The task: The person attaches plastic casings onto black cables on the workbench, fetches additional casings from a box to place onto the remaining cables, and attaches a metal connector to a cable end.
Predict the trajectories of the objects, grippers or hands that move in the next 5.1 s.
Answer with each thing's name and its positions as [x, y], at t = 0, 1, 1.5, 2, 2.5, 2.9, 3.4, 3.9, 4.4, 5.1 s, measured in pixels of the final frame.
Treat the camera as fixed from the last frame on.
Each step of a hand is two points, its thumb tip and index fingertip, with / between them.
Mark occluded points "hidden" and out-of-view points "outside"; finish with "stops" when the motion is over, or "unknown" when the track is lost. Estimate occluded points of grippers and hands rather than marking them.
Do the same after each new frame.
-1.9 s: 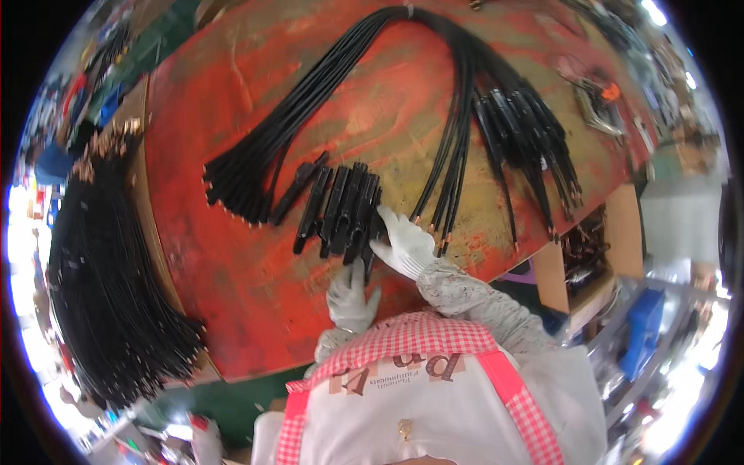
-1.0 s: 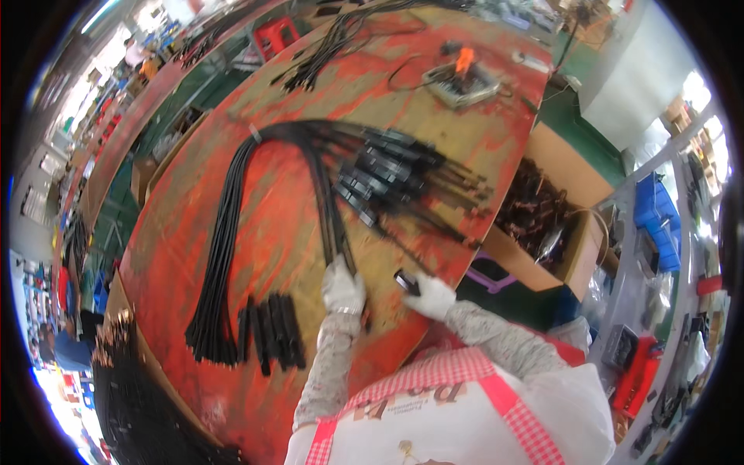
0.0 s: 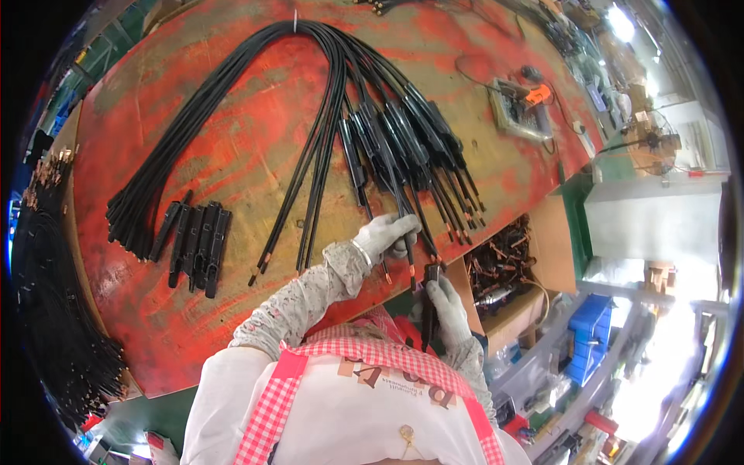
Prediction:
bundle of black cables: [346, 64] [335, 59] [347, 85] [340, 56] [357, 48] [353, 45] [365, 53] [368, 62] [321, 67] [344, 56]
black plastic casing: [429, 305] [440, 313] [463, 316] [434, 262] [403, 195] [367, 127] hidden hidden hidden hidden
black plastic casing: [217, 252] [217, 252] [217, 252] [217, 252] [217, 252] [217, 252] [217, 252] [217, 252] [217, 252] [226, 203]
left hand: [415, 218]/[414, 229] [435, 214]/[429, 229] [429, 212]/[425, 229] [429, 206]/[424, 216] [358, 178]/[359, 178] [306, 255]/[293, 222] [303, 232]/[297, 227] [291, 250]/[304, 252] [317, 228]/[325, 231] [313, 235]/[317, 243]
right hand: [431, 283]/[425, 276] [455, 296]/[428, 297] [475, 287]/[439, 295] [430, 245]/[436, 233] [407, 160]/[389, 167] [367, 135]/[368, 118] [357, 267]/[357, 256] [360, 265]/[361, 254] [265, 252]/[262, 230] [220, 208]/[241, 185]

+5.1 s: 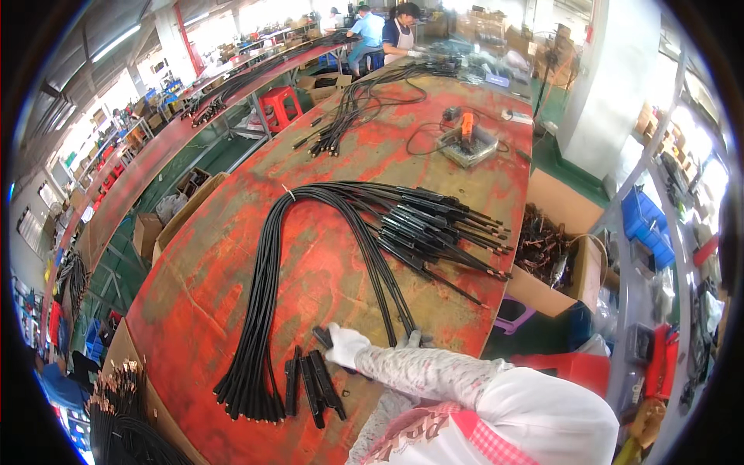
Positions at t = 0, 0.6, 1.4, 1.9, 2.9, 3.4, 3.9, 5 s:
bundle of black cables: [349, 200] [353, 199] [351, 206] [347, 213] [342, 204] [355, 217] [349, 210] [345, 219]
black plastic casing: [331, 345] [489, 369] [432, 318] [410, 280] [471, 242] [472, 364] [434, 345] [434, 335]
left hand: [409, 333]/[415, 337] [437, 335]/[439, 340] [396, 325]/[397, 329] [399, 326]/[401, 325] [403, 328]/[408, 329] [426, 319]/[428, 328] [420, 323]/[421, 332] [433, 337]/[434, 338]
right hand: [329, 351]/[334, 328] [479, 375]/[480, 368] [439, 335]/[439, 311] [408, 288]/[406, 268] [470, 249]/[466, 229] [448, 359]/[450, 363] [426, 351]/[434, 341] [411, 316]/[412, 286]

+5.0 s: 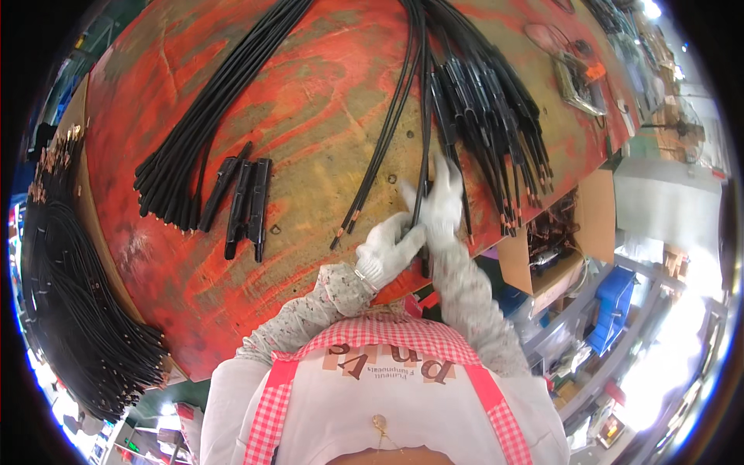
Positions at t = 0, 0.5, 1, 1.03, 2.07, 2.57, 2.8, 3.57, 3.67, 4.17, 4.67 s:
bundle of black cables: [430, 23] [430, 25] [425, 12] [434, 13] [385, 21] [447, 97] [446, 82] [433, 9] [434, 11] [435, 13] [439, 21]
black plastic casing: [423, 227] [429, 158] [415, 133] [415, 133] [415, 133] [415, 133] [415, 133] [422, 125] hidden hidden hidden
black plastic casing: [259, 206] [259, 206] [259, 206] [259, 206] [305, 143] [457, 291] [457, 298] [458, 212] [455, 220] [446, 199] [463, 108]
black plastic casing: [238, 209] [238, 209] [238, 209] [238, 209] [284, 179] [465, 306] [468, 308] [469, 221] [474, 222] [467, 198] [477, 101]
left hand: [423, 230]/[419, 227] [429, 236]/[426, 233] [448, 215]/[454, 214] [441, 217]/[448, 216] [409, 246]/[407, 236] [453, 231]/[439, 244] [448, 232]/[435, 244] [423, 166]/[405, 147] [428, 156]/[413, 139] [423, 170]/[411, 159] [382, 198]/[377, 180]
right hand: [413, 181]/[439, 152] [441, 138]/[425, 129] [295, 195]/[299, 150] [287, 196]/[295, 149] [338, 145]/[354, 120] [452, 304]/[458, 272] [456, 311]/[457, 279] [452, 216]/[457, 195] [455, 214]/[449, 205] [447, 188]/[448, 161] [462, 102]/[480, 83]

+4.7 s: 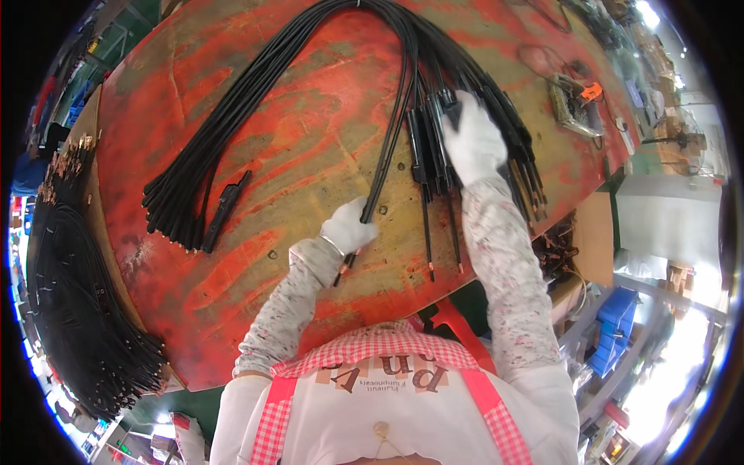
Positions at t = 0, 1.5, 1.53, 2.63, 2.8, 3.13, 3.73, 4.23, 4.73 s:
bundle of black cables: [416, 46] [383, 42] [384, 42] [416, 42] [419, 36] [417, 34] [414, 36] [414, 43] [405, 46]
black plastic casing: [455, 126] [383, 198] [385, 197] [386, 149] [418, 157] [428, 144] [428, 136] hidden hidden
black plastic casing: [224, 213] [224, 213] [224, 213] [224, 213] [224, 213] [224, 213] [224, 213] [224, 213] [336, 202]
left hand: [367, 225]/[363, 207] [334, 225]/[343, 222] [334, 226]/[343, 223] [389, 170]/[382, 165] [412, 151]/[416, 146] [411, 133]/[430, 138] [433, 148]/[421, 147] [342, 197]/[324, 176] [338, 241]/[320, 222]
right hand: [441, 127]/[458, 107] [392, 150]/[383, 151] [388, 148]/[385, 149] [432, 205]/[429, 194] [442, 199]/[440, 172] [466, 201]/[465, 189] [486, 184]/[492, 173] [490, 201]/[498, 186] [361, 221]/[370, 198]

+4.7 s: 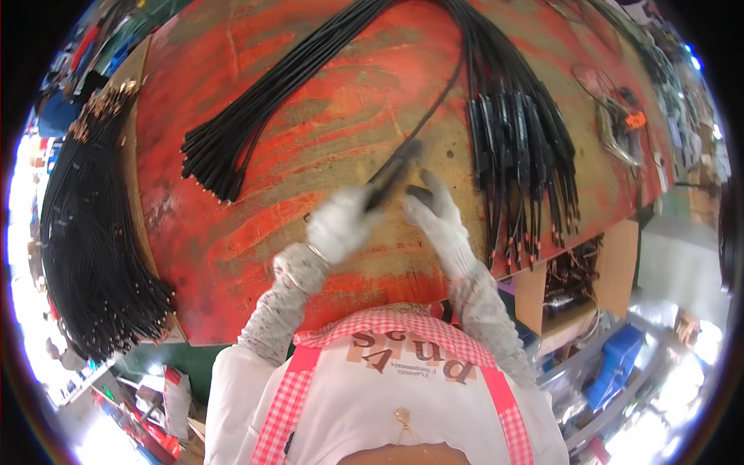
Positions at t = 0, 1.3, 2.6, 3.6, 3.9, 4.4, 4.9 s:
bundle of black cables: [479, 46] [493, 62] [487, 50] [499, 40] [491, 38] [496, 54] [522, 76]
black plastic casing: [389, 178] [455, 271] [427, 238] [459, 133] stops
left hand: [383, 217]/[367, 196] [470, 181]/[469, 190] [413, 171]/[428, 179] [418, 224]/[430, 235] [446, 250]/[448, 261] [446, 246]/[445, 264] [422, 290]/[428, 286]
right hand: [410, 201]/[420, 183] [450, 266]/[447, 250] [422, 215]/[416, 203] [468, 147]/[477, 142] [454, 199]/[461, 200] [444, 202]/[450, 200] [510, 216]/[513, 204]

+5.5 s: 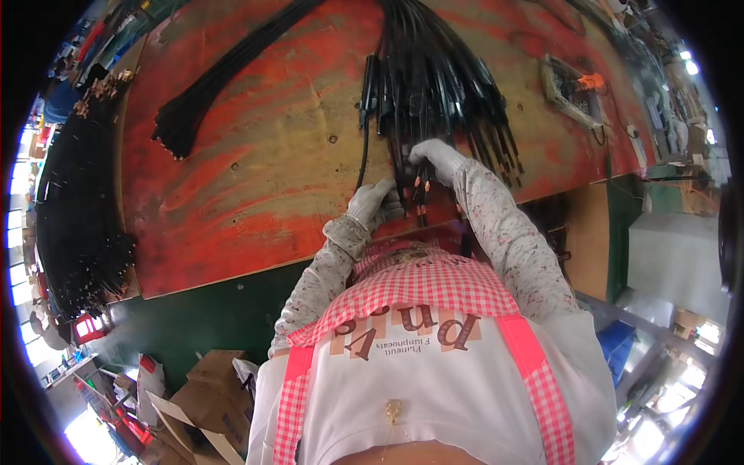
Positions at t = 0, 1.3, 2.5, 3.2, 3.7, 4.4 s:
bundle of black cables: [409, 29] [409, 19] [421, 20] [422, 17] [418, 38] [413, 16]
left hand: [389, 179]/[395, 187] [368, 224]/[375, 232] [377, 187]/[376, 202] [363, 239]/[372, 240] [428, 183]/[432, 190] [432, 176]/[445, 180]
right hand: [413, 162]/[414, 160] [370, 150]/[380, 151] [368, 142]/[373, 158] [393, 144]/[406, 142] [432, 157]/[453, 148] [418, 153]/[425, 162]

